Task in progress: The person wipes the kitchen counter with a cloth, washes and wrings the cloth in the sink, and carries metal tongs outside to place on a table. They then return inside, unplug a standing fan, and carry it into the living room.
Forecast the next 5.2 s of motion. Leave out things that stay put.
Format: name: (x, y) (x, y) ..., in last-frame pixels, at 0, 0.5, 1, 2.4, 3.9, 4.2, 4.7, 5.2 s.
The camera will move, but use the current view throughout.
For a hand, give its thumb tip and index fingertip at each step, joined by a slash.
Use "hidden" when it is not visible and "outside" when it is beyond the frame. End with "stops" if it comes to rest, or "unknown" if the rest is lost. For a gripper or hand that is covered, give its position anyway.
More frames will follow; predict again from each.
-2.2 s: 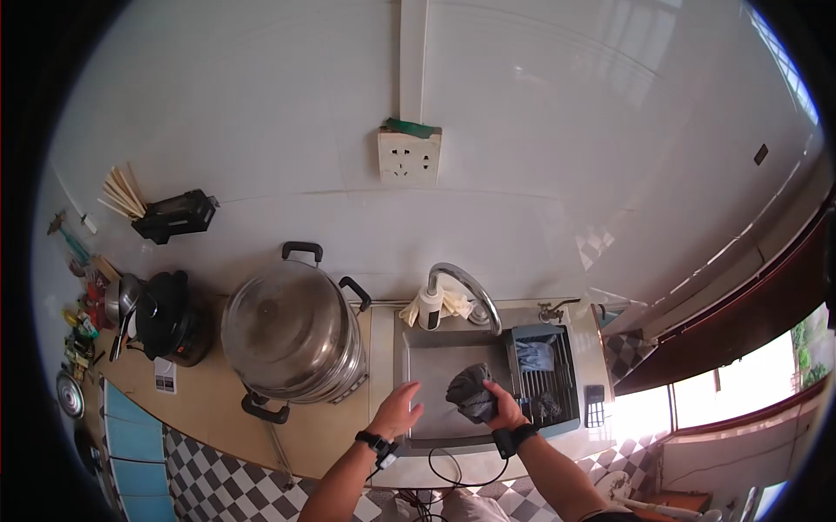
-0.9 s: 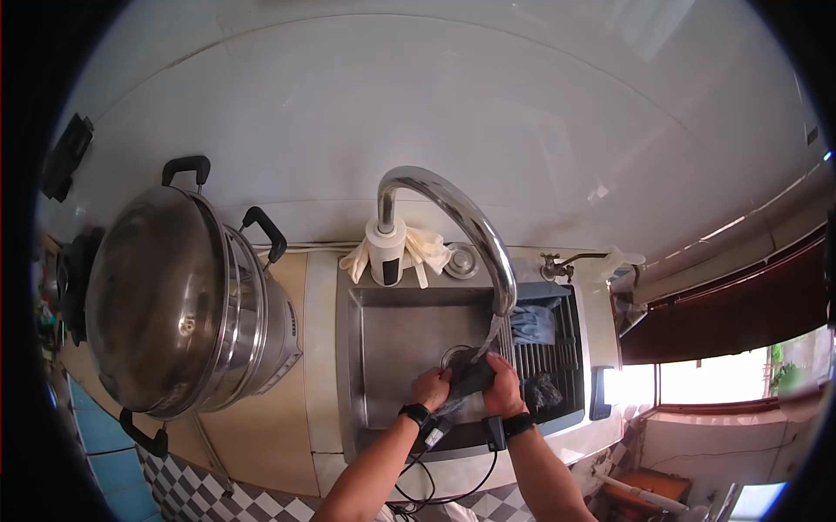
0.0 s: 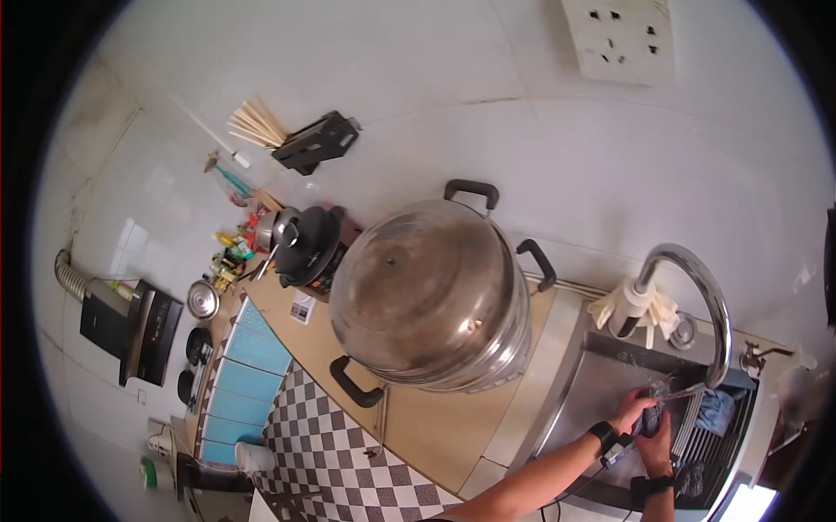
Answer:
dark grey cloth: (650, 415) (651, 396) (644, 404) (645, 402) (641, 419) (627, 449) (606, 458) (610, 451)
left hand: (654, 399)/(655, 388) (651, 394)/(653, 389) (639, 394)/(637, 375) (626, 422)/(626, 388) (617, 427)/(632, 406) (614, 446)/(653, 426) (600, 461)/(604, 451) (600, 469)/(594, 463)
right hand: (636, 436)/(657, 406) (659, 405)/(653, 395) (660, 392)/(643, 386) (673, 399)/(671, 388) (633, 427)/(638, 420) (611, 459)/(613, 461) (608, 463)/(614, 459) (615, 450)/(616, 445)

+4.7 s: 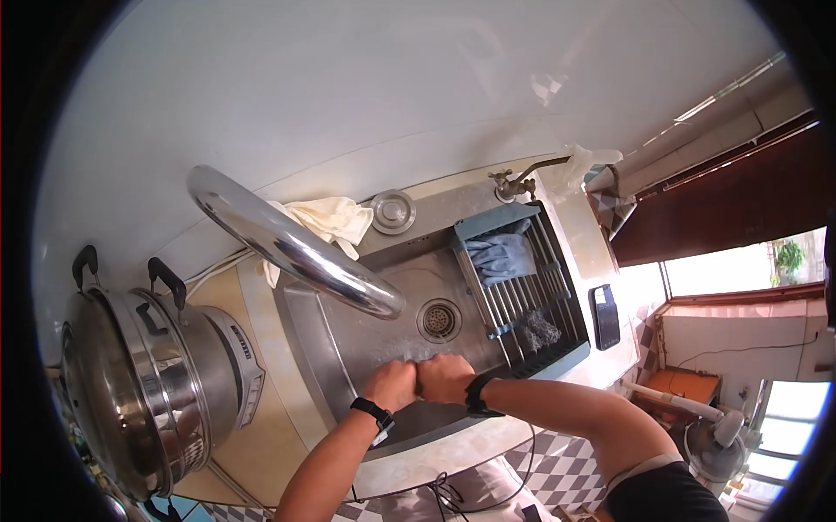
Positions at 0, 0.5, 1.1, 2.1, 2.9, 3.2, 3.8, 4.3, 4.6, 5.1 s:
dark grey cloth: (418, 381) (411, 377) (410, 322) (406, 321) (379, 327) (399, 346) (401, 306) (409, 330) (404, 340) (422, 331)
left hand: (415, 388)/(411, 375) (419, 399)/(405, 400) (406, 313)/(401, 312) (380, 309)/(381, 316) (399, 336)/(399, 336) (379, 342)/(391, 309) (374, 354)/(367, 341) (418, 346)/(407, 316) (393, 328)/(398, 322) (347, 269)/(345, 235)
right hand: (423, 385)/(427, 376) (417, 371)/(413, 365) (414, 298)/(408, 302) (429, 310)/(438, 316) (422, 389)/(384, 369) (424, 352)/(417, 343) (436, 294)/(436, 298) (422, 309)/(414, 297) (404, 341)/(405, 318) (416, 334)/(419, 316)

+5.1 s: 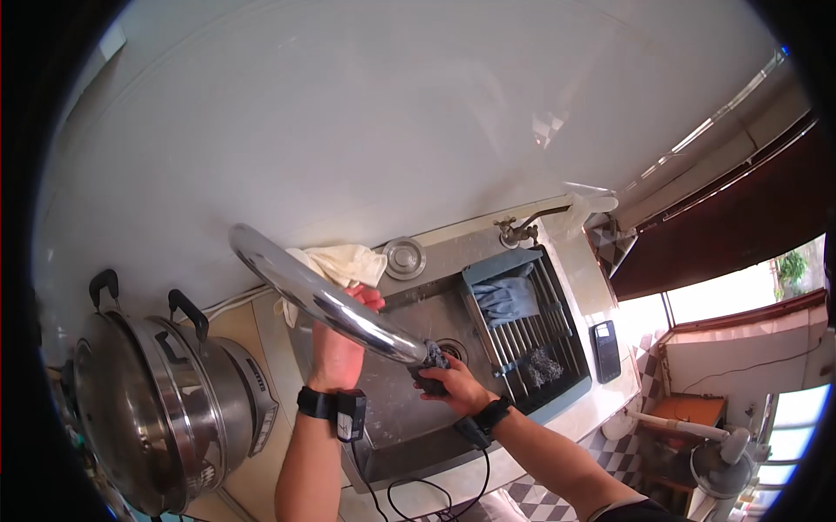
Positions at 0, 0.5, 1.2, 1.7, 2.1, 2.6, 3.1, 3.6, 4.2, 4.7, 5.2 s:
dark grey cloth: (431, 369) (432, 411) (418, 403) (403, 398) (395, 397) (419, 443) (423, 433) (434, 436) (449, 440) (446, 510) outside
left hand: (364, 314)/(361, 282) (426, 422)/(430, 392) (430, 400)/(421, 382) (413, 391)/(409, 390) (398, 396)/(399, 389) (431, 462)/(445, 416) (414, 398)/(415, 386) (391, 387)/(389, 383) (428, 435)/(444, 439) outside/(406, 509) outside
right hand: (425, 373)/(428, 355) (441, 428)/(427, 393) (415, 429)/(410, 418) (399, 428)/(406, 428) (408, 424)/(415, 404) (439, 457)/(428, 469) (417, 451)/(418, 446) (429, 430)/(430, 410) (438, 445)/(466, 429) (498, 488)/(467, 481) outside

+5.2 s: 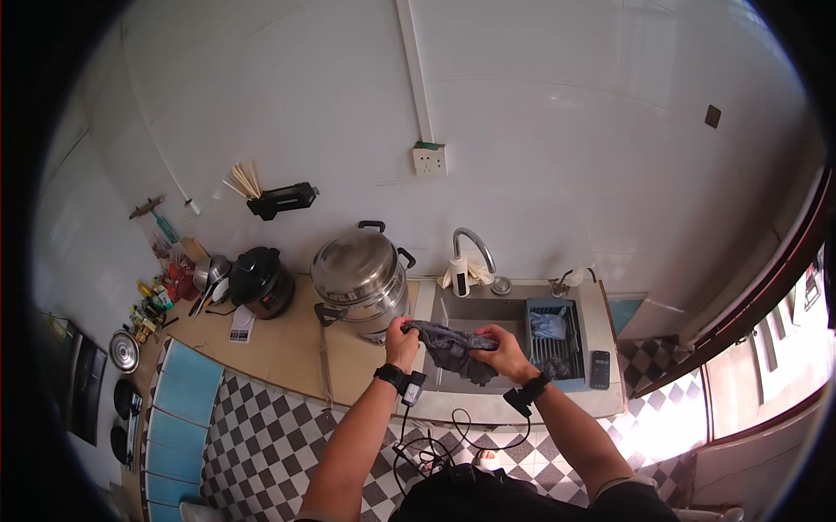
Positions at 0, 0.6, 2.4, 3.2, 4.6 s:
dark grey cloth: (451, 350) (455, 378) (434, 302) (598, 460) (378, 338)
left hand: (419, 331)/(413, 320) (441, 388)/(444, 384) outside (339, 468)/(338, 467) (322, 323)/(326, 315)
right hand: (474, 346)/(475, 338) (442, 349)/(442, 359) (421, 324)/(423, 315) (581, 462)/(582, 460) (367, 299)/(374, 295)

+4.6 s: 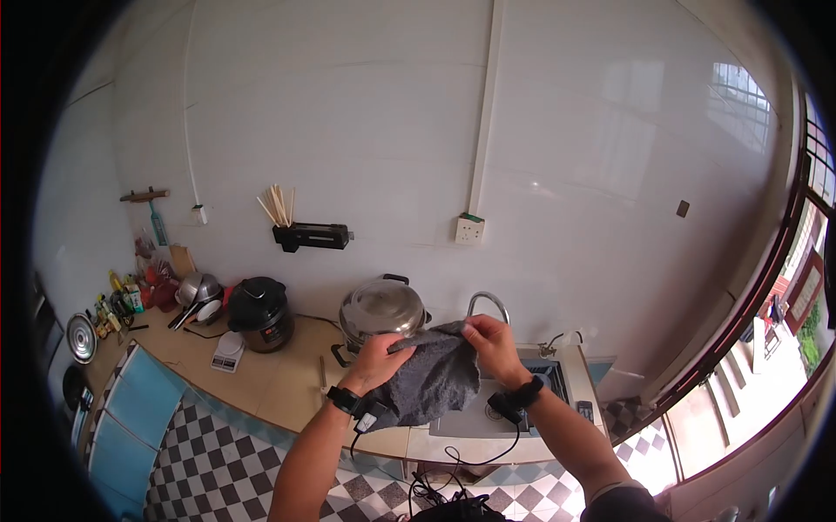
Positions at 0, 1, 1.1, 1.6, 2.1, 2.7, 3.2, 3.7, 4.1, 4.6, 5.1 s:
dark grey cloth: (428, 375) (465, 394) (480, 390) (487, 435) (482, 450) stops
long metal tongs: (323, 376) (323, 376) (323, 376) (323, 376) (323, 376) (323, 376) (323, 376) (323, 376) (323, 376) (344, 394) (378, 419)
left hand: (412, 349)/(410, 344) (422, 383)/(420, 376) (432, 373)/(432, 366) (445, 456)/(446, 453) (445, 483)/(443, 481) (465, 461)/(469, 428) (460, 418)/(485, 427) (483, 441)/(477, 421) (375, 415)/(369, 402) unknown
right hand: (461, 329)/(459, 328) (531, 363)/(527, 361) (541, 360)/(538, 357) (546, 448)/(542, 444) (524, 482)/(524, 464) (514, 451)/(510, 427) (509, 433)/(496, 438) (488, 444)/(497, 423) (517, 466)/(523, 452) unknown

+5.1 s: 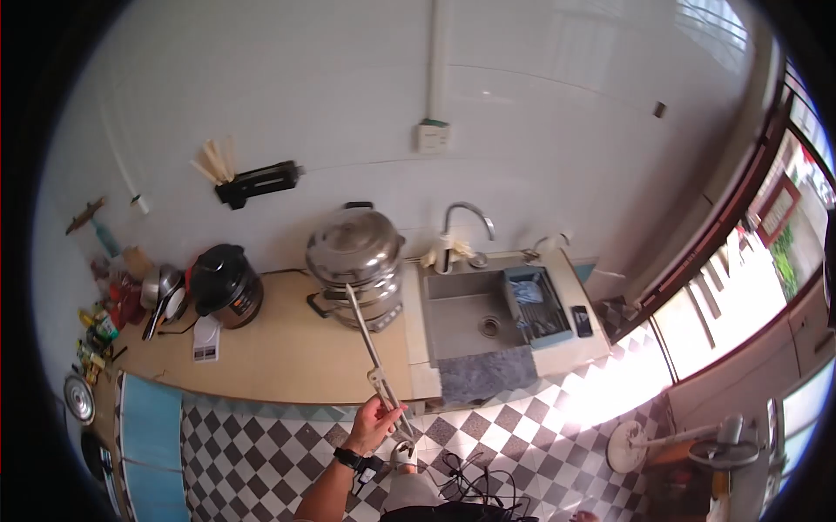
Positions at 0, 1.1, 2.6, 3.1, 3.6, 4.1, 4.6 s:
long metal tongs: (379, 372) (750, 385) (761, 279) (760, 255) (765, 254) (774, 285) (787, 308)
left hand: (399, 411)/(398, 406) (746, 393)/(743, 402) (755, 282)/(756, 287) (761, 265)/(762, 263) (767, 260)/(766, 262) (777, 287)/(777, 290) (783, 310)/(785, 312)
right hand: (577, 517)/(576, 515) (735, 435)/(733, 430) (756, 291)/(757, 295) (765, 275)/(764, 277) (764, 271)/(761, 271) (767, 295)/(767, 298) (780, 316)/(779, 319)

